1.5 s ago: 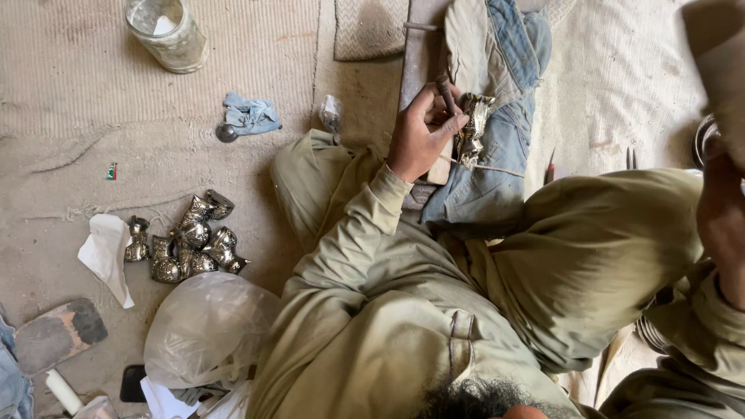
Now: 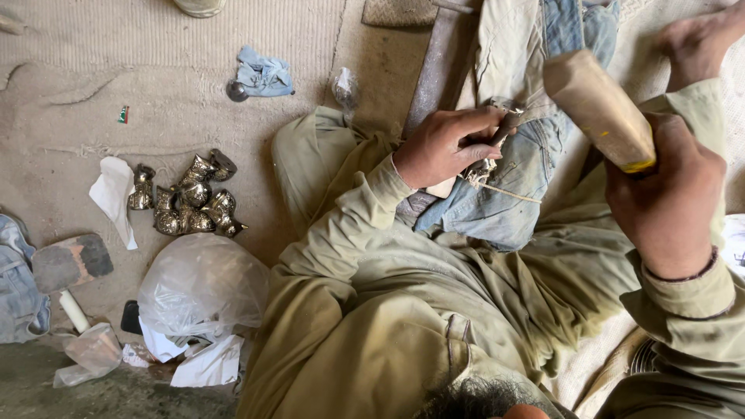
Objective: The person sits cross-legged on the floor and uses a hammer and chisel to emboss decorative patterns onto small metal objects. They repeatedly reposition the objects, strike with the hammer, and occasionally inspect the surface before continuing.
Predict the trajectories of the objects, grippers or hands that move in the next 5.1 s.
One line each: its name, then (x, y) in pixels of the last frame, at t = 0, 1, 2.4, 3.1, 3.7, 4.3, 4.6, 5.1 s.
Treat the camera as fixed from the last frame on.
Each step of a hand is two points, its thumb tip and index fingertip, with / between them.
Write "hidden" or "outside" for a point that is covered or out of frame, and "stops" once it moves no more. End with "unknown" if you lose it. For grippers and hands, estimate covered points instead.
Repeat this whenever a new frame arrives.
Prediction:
wooden mallet stick with yellow handle: (611, 122) (578, 130) (570, 135) (608, 139) (582, 139) (588, 141) (570, 147) (602, 148)
small dark metal chisel: (502, 133) (487, 134) (494, 145) (491, 144) (488, 144) (479, 141) (478, 140) (464, 122)
left hand: (499, 159)/(510, 115) (497, 157)/(503, 114) (492, 165)/(505, 128) (488, 171)/(497, 144) (483, 169)/(488, 138) (477, 168)/(482, 148) (477, 167)/(479, 148) (483, 131)/(478, 121)
right hand: (611, 146)/(631, 145) (609, 142)/(622, 139) (602, 161)/(608, 147) (604, 162)/(619, 149) (621, 160)/(625, 152) (613, 170)/(612, 153) (615, 164)/(617, 146) (622, 181)/(635, 168)

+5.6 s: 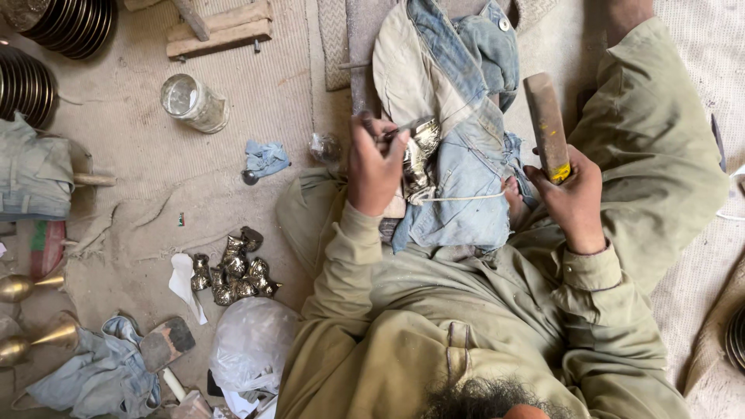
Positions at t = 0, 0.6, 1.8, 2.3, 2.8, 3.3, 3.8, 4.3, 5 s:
wooden mallet stick with yellow handle: (549, 134) (550, 132) (482, 115) (494, 110) (487, 112) (496, 87) (477, 108) (494, 88) (504, 87)
small dark metal chisel: (399, 129) (377, 127) (415, 121) (418, 117) (413, 124) (421, 112) (426, 114) (421, 109) (428, 108)
engraved brass figurine: (420, 158) (440, 164) stops
left hand: (406, 131)/(385, 124) (407, 125)/(385, 113) (426, 129)/(409, 104) (427, 128)/(411, 101) (429, 126)/(412, 100) (434, 127)/(418, 101) (437, 128)/(422, 96) (434, 128)/(419, 97) (439, 128)/(425, 95)
right hand: (528, 168)/(542, 159) (528, 171)/(542, 157) (520, 174)/(532, 138) (545, 170)/(562, 135) (533, 166)/(544, 135) (532, 157)/(542, 126) (527, 159)/(535, 130) (520, 144)/(530, 115) (544, 142)/(557, 115)

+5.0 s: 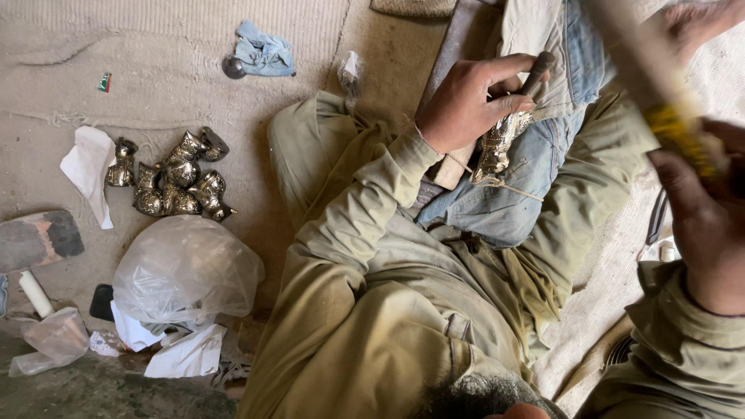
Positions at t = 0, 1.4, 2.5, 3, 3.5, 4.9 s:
wooden mallet stick with yellow handle: (652, 93) (633, 84) (630, 85) (664, 112) (616, 120) (598, 122)
small dark metal chisel: (534, 76) (526, 74) (524, 75) (360, 30) (315, 56) (340, 50)
brass figurine wrapped in clear plastic: (350, 72) (350, 72) (350, 72) (354, 76) (357, 79) (378, 81)
left hand: (532, 105)/(541, 59) (530, 104)/(537, 59) (527, 108)/(533, 64) (393, 49)/(356, 22) (338, 56)/(323, 58) (361, 52)/(351, 54)
right hand: (662, 169)/(697, 148) (664, 148)/(685, 132) (661, 147)/(686, 132) (640, 168)/(657, 163) (600, 161)/(607, 158) (583, 155)/(590, 152)

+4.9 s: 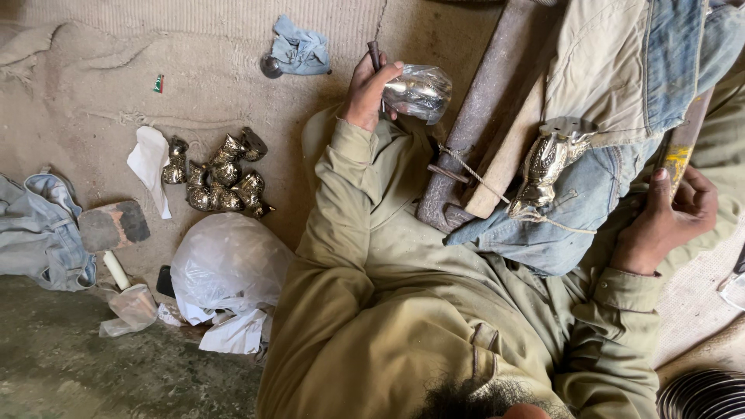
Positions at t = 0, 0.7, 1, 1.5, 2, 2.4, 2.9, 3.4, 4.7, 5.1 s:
wooden mallet stick with yellow handle: (684, 137) (698, 146) (689, 147) (695, 146) (689, 153) (716, 167) (735, 179) outside outside outside
small dark metal chisel: (376, 63) (375, 60) (376, 58) (563, 142) (533, 109) (574, 132) (606, 123) (609, 109) (592, 116) (595, 118)
brass figurine wrapped in clear plastic: (416, 93) (393, 81) (388, 72) (405, 79) stops
engraved brass figurine: (547, 166) (547, 166) (547, 166) (547, 166) (538, 174) (560, 178) (573, 191) stops
left hand: (397, 64)/(388, 65) (403, 75)/(374, 55) (402, 70)/(367, 41) (566, 153)/(538, 119) (563, 138)/(532, 107) (588, 145)/(590, 111) (602, 146)/(623, 107) (600, 143)/(625, 100) (592, 142)/(595, 112) (592, 147)/(596, 117)
right hand: (660, 177)/(670, 173) (669, 189)/(670, 186) (666, 190)/(669, 185) (671, 189)/(671, 185) (663, 203)/(670, 195) (636, 209)/(669, 198) (726, 219)/outside outside outside outside

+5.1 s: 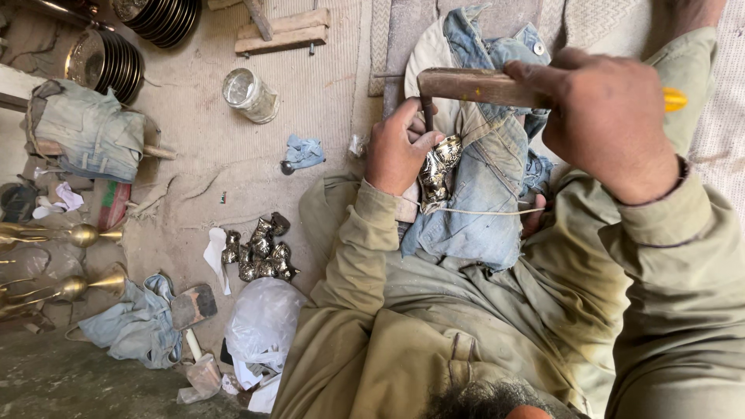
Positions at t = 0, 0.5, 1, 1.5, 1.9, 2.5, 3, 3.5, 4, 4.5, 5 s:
wooden mallet stick with yellow handle: (518, 90) (522, 79) (524, 88) (522, 88) (523, 85) (519, 81) (543, 116) (539, 89) (532, 119) (543, 113) (453, 112)
small dark metal chisel: (428, 116) (427, 116) (427, 118) (426, 116) (427, 116) (432, 122) (441, 118) (445, 122) (450, 131) (426, 122) (420, 134)
left hand: (442, 134)/(428, 115) (445, 137)/(425, 121) (443, 136)/(428, 103) (441, 134)/(428, 101) (442, 134)/(431, 105) (447, 136)/(433, 112) (453, 137)/(440, 105) (455, 141)/(446, 110) (460, 143)/(451, 117) (440, 133)/(433, 110) (421, 142)/(416, 127)
right hand: (556, 91)/(511, 52) (561, 94)/(524, 52) (571, 108)/(539, 57) (568, 107)/(531, 67) (572, 103)/(532, 67) (569, 104)/(531, 75) (578, 119)/(543, 83) (585, 121)/(557, 80) (576, 135)/(549, 93) (540, 157)/(544, 115) (468, 162)/(469, 122)

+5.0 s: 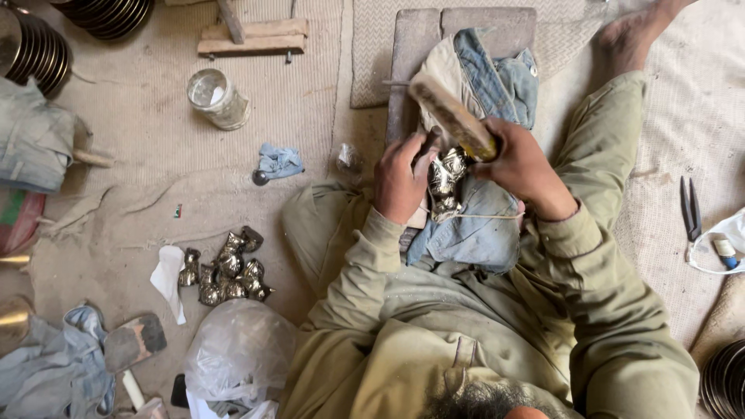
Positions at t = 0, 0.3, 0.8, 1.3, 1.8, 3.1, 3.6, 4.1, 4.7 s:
wooden mallet stick with yellow handle: (460, 123) (504, 131) (585, 169) (590, 166) (576, 182) (635, 113) (628, 114) (622, 112) (614, 86)
small dark metal chisel: (432, 142) (455, 132) (497, 114) (508, 121) (497, 127) (526, 116) (523, 115) (522, 111) (517, 110)
engraved brass figurine: (446, 182) (459, 174) (468, 188) stops
left hand: (432, 150)/(428, 135) (443, 158)/(452, 138) (502, 140)/(509, 110) (499, 138)/(497, 126) (502, 134)/(500, 126) (512, 151)/(531, 127) (511, 146)/(527, 121) stops
right hand: (471, 172)/(474, 134) (473, 173)/(494, 141) (555, 199)/(573, 176) (560, 201)/(568, 189) (551, 210)/(554, 196) (612, 167)/(635, 122) (617, 155)/(634, 109) (626, 143)/(644, 104) (624, 136)/(644, 81)

